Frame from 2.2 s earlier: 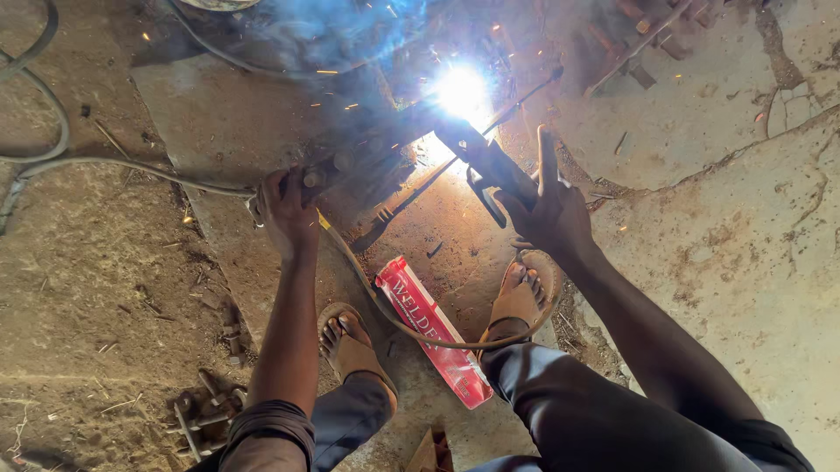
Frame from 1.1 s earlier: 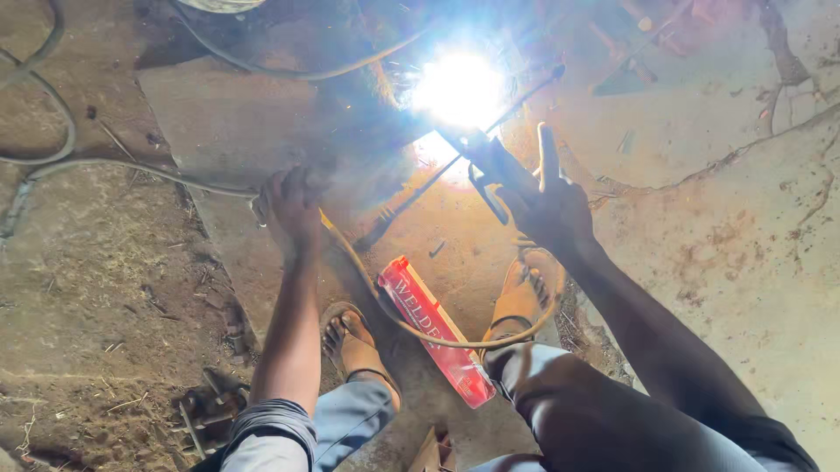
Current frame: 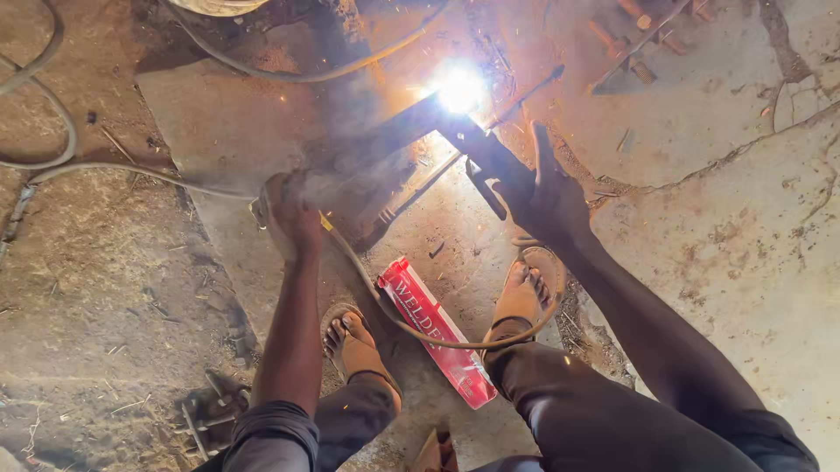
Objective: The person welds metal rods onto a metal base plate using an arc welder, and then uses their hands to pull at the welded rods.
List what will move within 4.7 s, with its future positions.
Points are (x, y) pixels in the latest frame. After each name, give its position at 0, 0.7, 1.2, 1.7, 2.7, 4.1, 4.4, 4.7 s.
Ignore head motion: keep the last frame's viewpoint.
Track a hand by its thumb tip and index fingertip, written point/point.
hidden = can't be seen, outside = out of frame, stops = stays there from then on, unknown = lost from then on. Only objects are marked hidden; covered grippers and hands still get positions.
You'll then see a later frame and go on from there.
metal plate with a row of bolts: (374, 144) (371, 148) (377, 149) (372, 138) (385, 161) (358, 115) stops
welding electrode holder: (492, 160) (500, 168) (574, 135) (772, 178) (787, 203) (755, 200) (725, 208) (725, 212)
long thin metal rod: (465, 149) (465, 149) (465, 149) (465, 149) (465, 149) (465, 149) (465, 149) (483, 164)
left hand: (307, 202)/(300, 170) (308, 185)/(304, 176) (307, 195)/(304, 170) (304, 173)/(299, 171) (312, 178)/(321, 170) (296, 160)/(280, 135) (402, 218)/(383, 211) (424, 237)/(416, 233)
right hand: (498, 188)/(543, 124) (499, 191)/(502, 162) (570, 172)/(572, 150) (809, 170)/(748, 165) (829, 203)/(796, 189) (734, 228)/(761, 229) (705, 234)/(739, 233) (706, 242)/(738, 236)

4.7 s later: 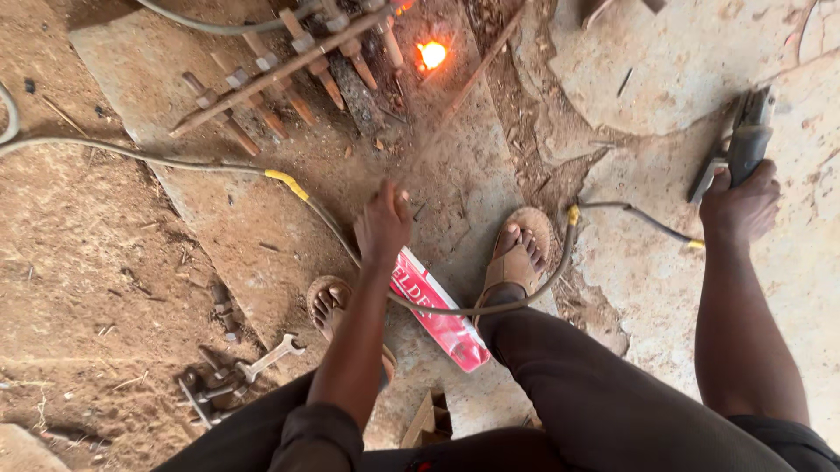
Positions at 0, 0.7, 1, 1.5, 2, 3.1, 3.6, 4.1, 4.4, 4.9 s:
metal plate with a row of bolts: (283, 71) (283, 71) (283, 71) (283, 71) (283, 71) (283, 71) (283, 71) (283, 71) (283, 71) (311, 79)
welding electrode holder: (748, 142) (738, 144) (734, 142) (726, 143) (724, 144) (736, 151) (739, 147) (740, 146) (741, 143) (746, 142)
long thin metal rod: (453, 108) (447, 152) (480, 141) (504, 125) (479, 135) (483, 109) (460, 144) (474, 136) stops
small glowing metal piece: (432, 55) (432, 55) (432, 55) (489, 32) (488, 22) (481, 25) (487, 17) stops
left hand: (398, 194)/(391, 188) (469, 239)/(472, 249) (493, 233)/(495, 243) (500, 212)/(500, 224) (494, 227)/(494, 237) (482, 206)/(484, 221) (474, 240)/(468, 247) (342, 167)/(297, 161) (193, 53)/(182, 71) (192, 88)/(214, 110)
right hand: (721, 178)/(760, 169) (712, 174)/(744, 168) (709, 173)/(748, 159) (706, 177)/(743, 161) (699, 177)/(736, 164) (711, 185)/(751, 170) (715, 182)/(761, 167) (713, 182)/(758, 166) (717, 180)/(755, 167) (720, 179)/(756, 164)

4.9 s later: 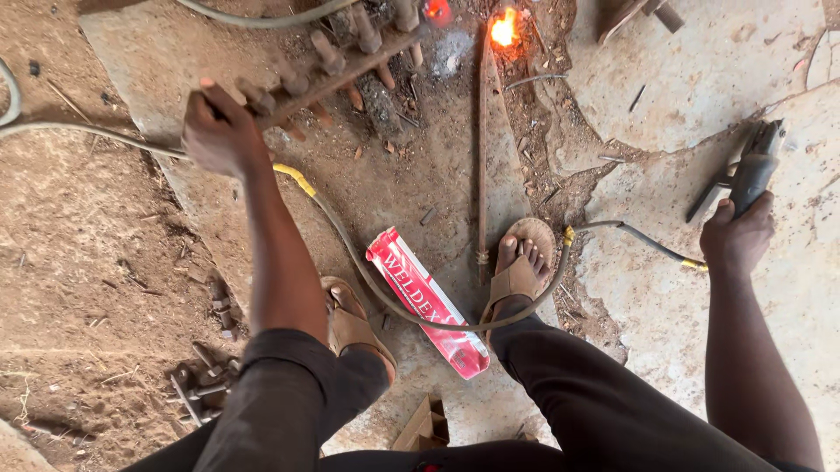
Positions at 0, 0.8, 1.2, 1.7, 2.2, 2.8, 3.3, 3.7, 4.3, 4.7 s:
metal plate with a row of bolts: (328, 81) (349, 91) (390, 126) (390, 132) (402, 144) (313, 88) (316, 68) (314, 67) (306, 56) (312, 52)
welding electrode holder: (753, 173) (760, 170) (761, 174) (769, 171) (772, 167) stops
left hand: (201, 80)/(222, 103) (288, 173)/(270, 129) (294, 172)/(292, 158) (301, 209)/(311, 179) (290, 216)/(302, 187) (190, 88)/(177, 98) (240, 142)/(233, 143) (272, 188)/(269, 171) (299, 140)/(231, 91) (306, 138)/(278, 100)
right hand: (726, 207)/(761, 196) (728, 204)/(777, 191) (729, 206)/(770, 195) (738, 207)/(786, 196) (741, 207)/(781, 193) (740, 208)/(789, 192) (741, 203)/(786, 191) stops

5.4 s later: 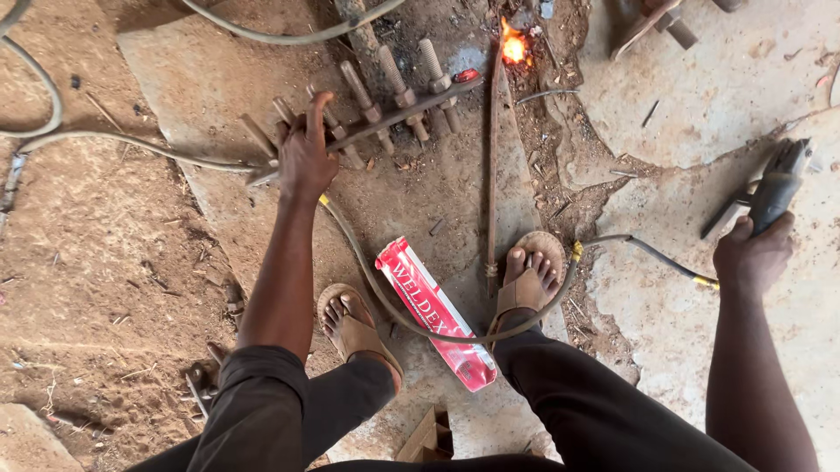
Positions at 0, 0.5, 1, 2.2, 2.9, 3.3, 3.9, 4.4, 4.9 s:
metal plate with a row of bolts: (367, 130) (369, 128) (355, 122) (371, 88) (412, 98) (400, 97) (408, 89) stops
welding electrode holder: (776, 189) (778, 191) (777, 188) (805, 194) (666, 172) (583, 152) (575, 112) stops
left hand: (329, 150)/(325, 92) (279, 118)/(228, 103) (260, 53)/(263, 93) (277, 143)/(280, 163) (297, 117)/(295, 133) (274, 94)/(279, 128) (274, 73)/(290, 116) (280, 69)/(292, 111) (284, 70)/(290, 107)
right hand: (743, 227)/(785, 217) (746, 225)/(786, 215) (744, 220)/(787, 212) (768, 223)/(797, 223) (658, 218)/(671, 188) (593, 184)/(584, 173) (577, 150)/(587, 110) (571, 146)/(578, 112) (578, 147)/(585, 113)

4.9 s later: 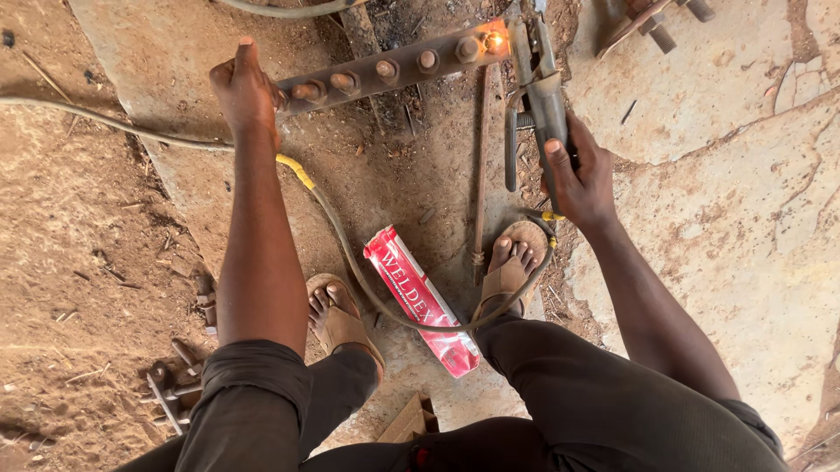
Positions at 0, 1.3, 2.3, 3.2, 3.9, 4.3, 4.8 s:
metal plate with a row of bolts: (381, 72) (378, 67) (380, 63) (370, 57) (372, 52) stops
left hand: (243, 44)/(250, 85) (241, 35)/(250, 79) (241, 33)/(255, 77) (237, 19)/(246, 68) (234, 15)/(242, 64) (237, 16)/(250, 65) (238, 12)/(254, 67)
right hand: (553, 140)/(555, 111) (544, 142)/(553, 113) (548, 138)/(555, 111) (547, 128)/(543, 105) (545, 112)/(541, 97) (548, 115)/(550, 103) (553, 112)/(553, 109)

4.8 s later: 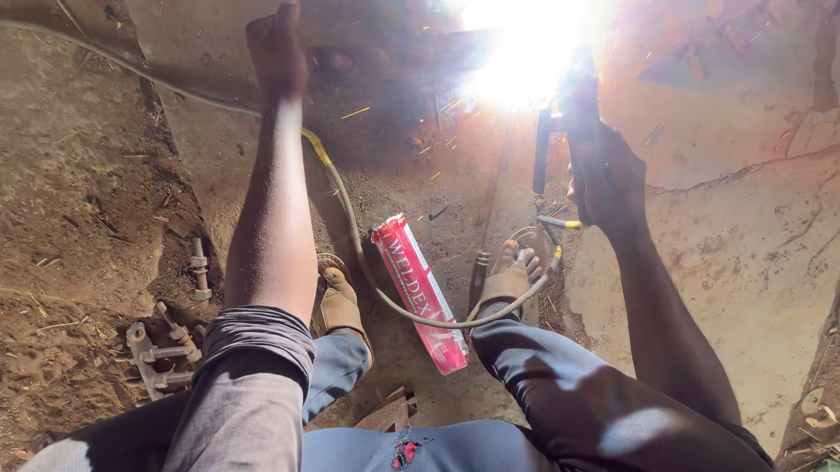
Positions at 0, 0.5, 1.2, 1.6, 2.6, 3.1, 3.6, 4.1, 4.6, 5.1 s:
welding electrode holder: (581, 118) (555, 109) (565, 108) (566, 109) (565, 106) (561, 109) (559, 110) (553, 107) stops
left hand: outside/(291, 53) (283, 1)/(283, 53) (278, 1)/(278, 53) (276, 3)/(276, 52) (280, 5)/(286, 57) (277, 8)/(281, 51) (279, 9)/(282, 54) stops
right hand: (580, 133)/(577, 131) (558, 146)/(576, 115) (569, 140)/(569, 110) (569, 128)/(563, 120) (564, 127)/(562, 114) (565, 129)/(560, 104) (565, 131)/(554, 114) (558, 123)/(546, 107) (558, 130)/(554, 113) (553, 140)/(545, 116)

